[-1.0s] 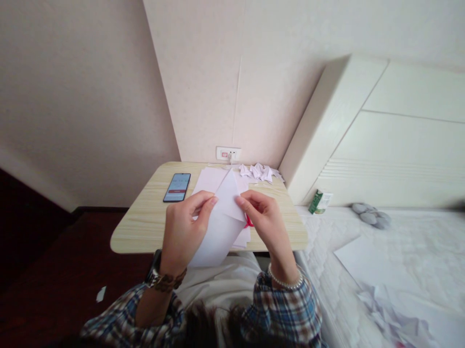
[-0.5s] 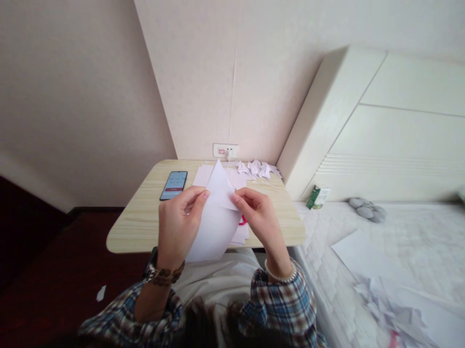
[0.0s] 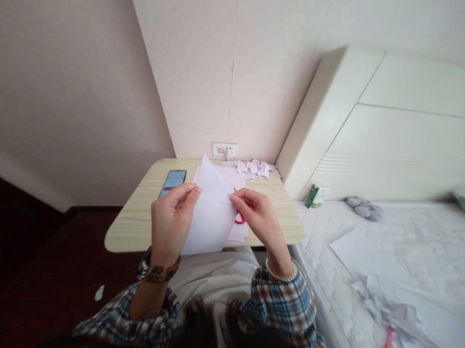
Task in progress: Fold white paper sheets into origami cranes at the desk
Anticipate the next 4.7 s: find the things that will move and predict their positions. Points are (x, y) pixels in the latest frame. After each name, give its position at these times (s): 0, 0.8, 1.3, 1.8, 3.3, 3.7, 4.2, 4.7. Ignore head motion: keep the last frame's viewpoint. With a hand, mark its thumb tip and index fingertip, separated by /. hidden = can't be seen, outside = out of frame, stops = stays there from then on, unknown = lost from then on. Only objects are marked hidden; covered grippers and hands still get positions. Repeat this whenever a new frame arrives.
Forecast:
white paper sheet: (209, 210) (224, 218) (225, 221) (213, 223) (218, 208) (233, 200) stops
left hand: (201, 188)/(205, 193) (218, 199)/(220, 208) (223, 206)/(224, 217) (212, 197)/(214, 205) (210, 200)/(210, 206) (205, 195)/(205, 196) (221, 210)/(221, 204) (222, 208)/(221, 215)
right hand: (230, 196)/(230, 206) (234, 194)/(235, 204) (237, 192)/(236, 199) (227, 204)/(230, 213) (231, 202)/(229, 208) (261, 193)/(264, 194) (260, 195)/(263, 194) (261, 195)/(259, 193)

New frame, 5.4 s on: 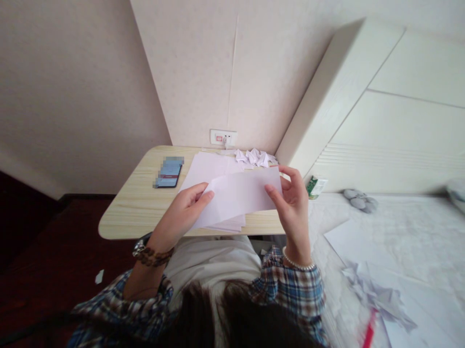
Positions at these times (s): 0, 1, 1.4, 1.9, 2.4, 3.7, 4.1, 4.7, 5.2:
white paper sheet: (234, 195) (233, 208) (225, 207) (224, 208) (224, 205) (221, 171) (214, 177) (222, 181) (221, 172)
left hand: (220, 194)/(211, 203) (230, 198)/(226, 203) (221, 186)/(221, 195) (220, 186)/(217, 196) (222, 187)/(221, 194) (218, 186)/(212, 176) (215, 183)/(211, 168) (214, 183)/(218, 171) (217, 189)/(216, 168)
right hand: (266, 185)/(272, 170) (249, 188)/(247, 177) (247, 187)/(249, 181) (240, 192)/(227, 178) (239, 190)/(231, 171) (249, 191)/(252, 166) (238, 191)/(223, 189) (247, 192)/(230, 193) (250, 193)/(236, 196)

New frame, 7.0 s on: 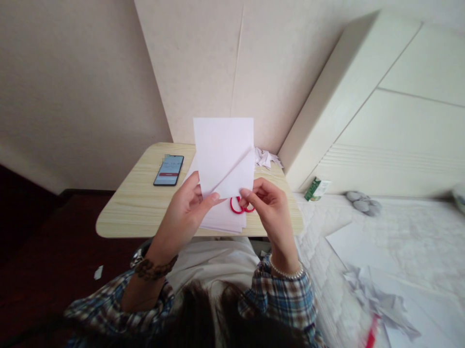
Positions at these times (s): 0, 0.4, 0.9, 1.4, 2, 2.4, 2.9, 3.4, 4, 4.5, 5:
white paper sheet: (225, 158) (225, 166) (229, 179) (230, 176) (244, 161) (232, 168) (235, 173) (226, 171) (240, 168) (239, 167) (234, 169)
left hand: (225, 190)/(222, 173) (226, 191)/(223, 177) (227, 200)/(226, 185) (231, 189)/(221, 184) (225, 183)/(212, 185) (208, 177)/(209, 188) (205, 175)/(203, 177) (218, 182)/(212, 173) (227, 190)/(221, 187) (222, 187)/(218, 188) (209, 180)/(203, 181)
right hand: (240, 189)/(244, 196) (239, 189)/(243, 197) (238, 194)/(241, 199) (233, 190)/(232, 187) (239, 182)/(236, 183) (238, 183)/(240, 192) (244, 184)/(248, 195) (227, 187)/(231, 191) (236, 183)/(239, 188) (234, 183)/(237, 190) (231, 187)/(235, 192)

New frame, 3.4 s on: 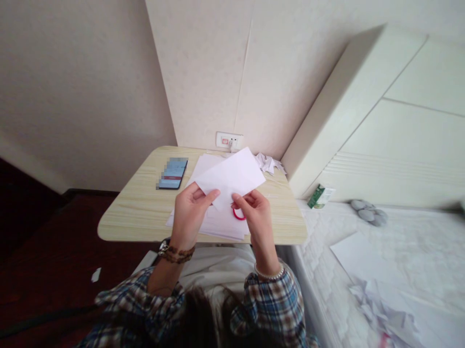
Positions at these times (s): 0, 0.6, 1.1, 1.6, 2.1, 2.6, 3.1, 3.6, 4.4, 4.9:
white paper sheet: (232, 178) (245, 175) (244, 174) (240, 176) (232, 181) (233, 179) (237, 180) (245, 180) stops
left hand: (223, 189)/(217, 179) (232, 197)/(226, 194) (228, 194)/(223, 194) (214, 187)/(208, 187) (199, 180)/(198, 185) (222, 189)/(216, 183) (228, 198)/(221, 195) (225, 197)/(222, 202) (227, 198)/(221, 208) (213, 192)/(211, 196)
right hand: (232, 194)/(236, 198) (241, 190)/(243, 195) (239, 190)/(242, 198) (236, 194)/(240, 199) (232, 197)/(236, 201) (233, 192)/(235, 187) (245, 190)/(247, 196) (235, 194)/(237, 188) (258, 191)/(261, 194) (251, 194)/(256, 201)

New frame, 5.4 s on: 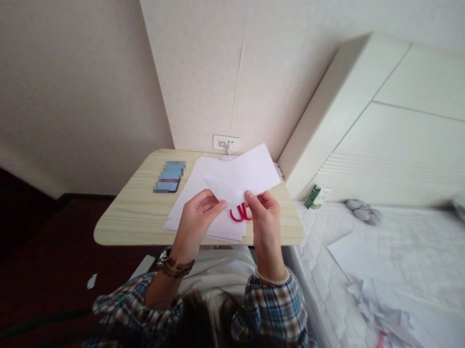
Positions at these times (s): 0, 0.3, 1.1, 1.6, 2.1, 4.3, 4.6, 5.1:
white paper sheet: (243, 176) (240, 177) (225, 214) (226, 219) (223, 209) (210, 177) (210, 174) (223, 173)
red-handled scissors: (240, 209) (240, 209) (240, 209) (240, 209) (240, 209) (247, 192) (268, 189) (274, 189)
left hand: (231, 202)/(227, 196) (223, 199)/(217, 201) (217, 198)/(222, 202) (221, 201)/(221, 208) (227, 203)/(229, 207) (210, 195)/(203, 186) (214, 194)/(205, 182) (218, 192)/(211, 184)
right hand: (246, 192)/(250, 200) (242, 192)/(244, 195) (235, 199)/(236, 199) (240, 200)/(240, 203) (234, 203)/(233, 206) (250, 199)/(249, 198) (248, 194)/(250, 189) (242, 193)/(255, 189)

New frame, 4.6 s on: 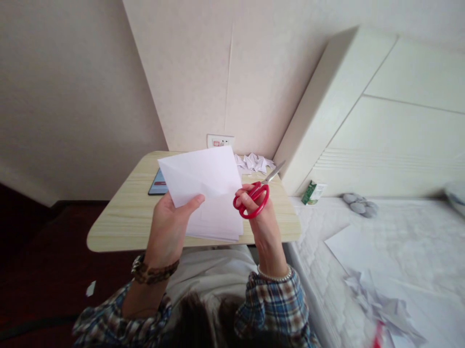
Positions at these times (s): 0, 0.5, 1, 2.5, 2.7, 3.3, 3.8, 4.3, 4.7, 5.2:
white paper sheet: (201, 174) (213, 173) (203, 174) (184, 155) (188, 156) (194, 160) stops
red-handled scissors: (260, 187) (266, 187) (263, 187) (223, 211) (220, 210) stops
left hand: (206, 194)/(197, 182) (209, 192)/(202, 184) (220, 195)/(216, 192) (208, 181)/(200, 171) (211, 182)/(205, 172) (216, 185)/(213, 184) stops
right hand: (240, 193)/(243, 188) (234, 192)/(248, 188) (226, 196)/(238, 191) (206, 219)/(220, 225) (203, 215)/(217, 226) (208, 213)/(216, 228) (209, 213)/(215, 229) (208, 213)/(214, 228) stops

